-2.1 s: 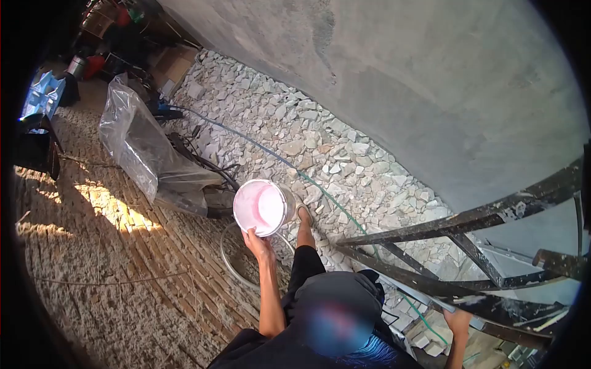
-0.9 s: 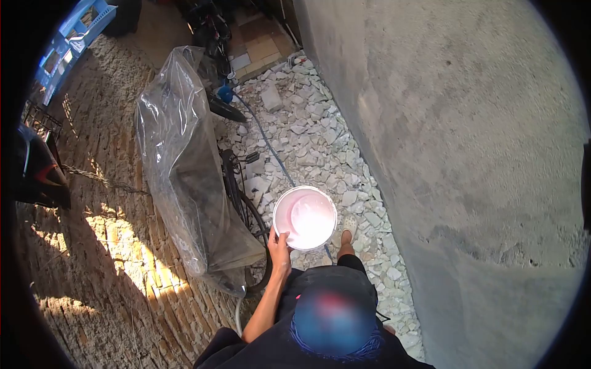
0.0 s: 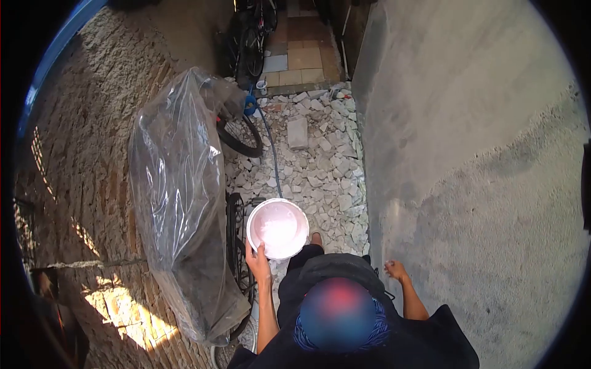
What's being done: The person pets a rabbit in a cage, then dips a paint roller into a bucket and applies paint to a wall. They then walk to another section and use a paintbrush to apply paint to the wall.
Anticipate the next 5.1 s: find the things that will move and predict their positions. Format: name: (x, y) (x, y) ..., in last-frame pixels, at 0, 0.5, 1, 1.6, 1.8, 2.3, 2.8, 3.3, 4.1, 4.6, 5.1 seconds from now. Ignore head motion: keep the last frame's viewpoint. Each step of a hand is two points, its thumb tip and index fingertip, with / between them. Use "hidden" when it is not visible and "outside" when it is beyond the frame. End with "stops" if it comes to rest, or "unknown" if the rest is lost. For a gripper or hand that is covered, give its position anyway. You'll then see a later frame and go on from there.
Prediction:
small paint bucket with yellow label: (278, 229) (280, 142) (292, 87) (273, 69) (261, 67) (249, 78) (248, 82) (250, 77) (246, 60) (295, 27) (356, 48)
paintbrush with grey handle: hidden hidden (263, 84) (263, 84) (263, 84) (265, 84) (262, 80) (265, 75) (273, 50) (314, 46) (361, 83)
left hand: (261, 245)/(252, 233) (264, 151)/(256, 147) (280, 91)/(273, 92) (262, 72)/(257, 76) (252, 70)/(249, 75) (240, 78)/(239, 84) (240, 82)/(238, 88) (242, 77)/(240, 82) (240, 62)/(236, 66) (281, 24)/(282, 23) (343, 37)/(349, 36)
right hand: (384, 264)/(384, 263) (387, 220)/(387, 221) (384, 129)/(383, 133) (315, 66)/(316, 64) (286, 68)/(290, 67) (262, 81)/(267, 77) (262, 74)/(263, 74) (266, 68)/(267, 68) (280, 38)/(281, 42) (338, 35)/(335, 37) (397, 80)/(389, 80)

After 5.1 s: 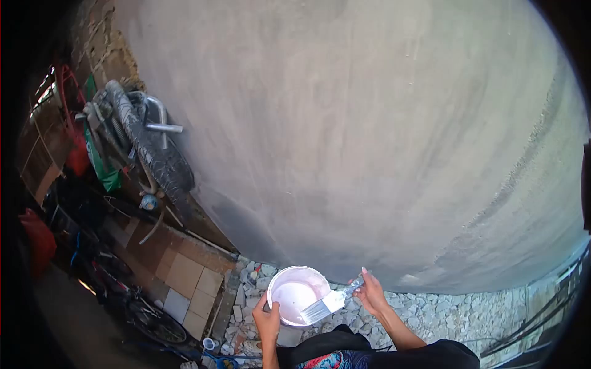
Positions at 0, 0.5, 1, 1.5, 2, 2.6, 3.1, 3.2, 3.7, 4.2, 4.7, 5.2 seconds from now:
small paint bucket with yellow label: (298, 295) (353, 284) (393, 272) (378, 284) (365, 288) (358, 291) (351, 290) (350, 289) (349, 286) (345, 285) (341, 282) (340, 284)
paintbrush with grey handle: (335, 301) (423, 264) (537, 155) (569, 103) (442, 215) (478, 192) (561, 137) hidden (418, 204) (419, 214) (514, 42) (397, 204)
left hand: (276, 303)/(269, 290) (330, 291)/(325, 279) (369, 276)/(368, 264) (354, 288)/(354, 276) (341, 293)/(342, 283) (334, 297)/(334, 286) (328, 298)/(327, 286) (327, 297)/(326, 284) (325, 294)/(323, 281) (321, 294)/(319, 281) (318, 291)/(316, 279) (317, 292)/(315, 280)
right hand: (365, 270)/(359, 277) (457, 253)/(449, 253) (552, 162)/(544, 145) (564, 137)/(571, 119) (436, 261)/(439, 253) (480, 210)/(483, 195) unknown

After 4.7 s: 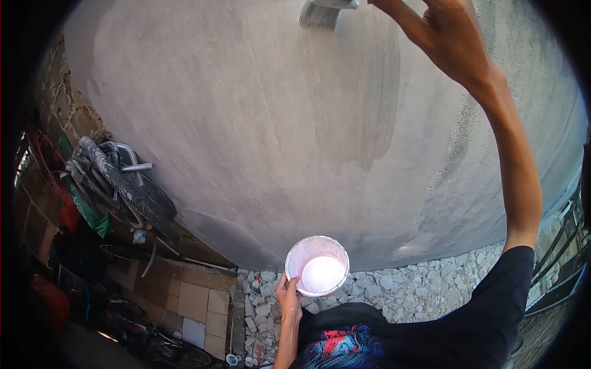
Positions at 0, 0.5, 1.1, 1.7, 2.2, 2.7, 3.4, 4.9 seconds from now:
small paint bucket with yellow label: (317, 266) (317, 267) (327, 274) (326, 281) (334, 285) (388, 271) (451, 266) (512, 231)
paintbrush with grey handle: (332, 6) (337, 182) (384, 181) (442, 190) (355, 204) (501, 269) (483, 287) (518, 246)
left hand: (297, 278)/(294, 268) (297, 280)/(293, 269) (307, 284)/(304, 275) (306, 292)/(303, 281) (314, 295)/(309, 283) (371, 274)/(370, 263) (437, 256)/(440, 243) (510, 219)/(510, 216)
right hand: outside (357, 218)/(349, 222) (404, 204)/(408, 194) (446, 222)/(451, 213) (364, 235)/(368, 225) (503, 289)/(505, 286) (504, 304)/(499, 301) (534, 258)/(525, 258)

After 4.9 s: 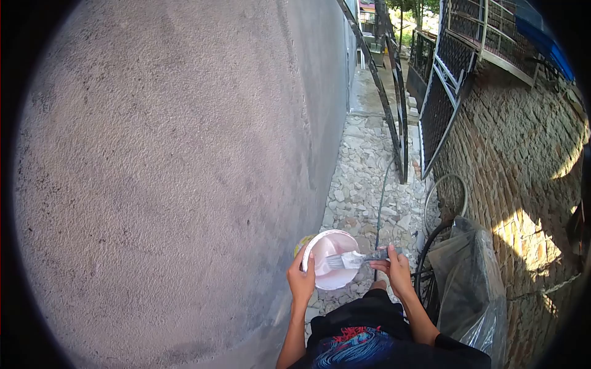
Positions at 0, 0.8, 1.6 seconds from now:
small paint bucket with yellow label: (328, 259) (407, 164) (405, 115)
paintbrush with grey handle: (355, 260) (420, 160) (413, 120)
left hand: (310, 256)/(307, 247) (393, 157)/(386, 152) (398, 114)/(394, 107)
right hand: (392, 245)/(379, 253) (435, 165)/(429, 162) (419, 126)/(416, 122)

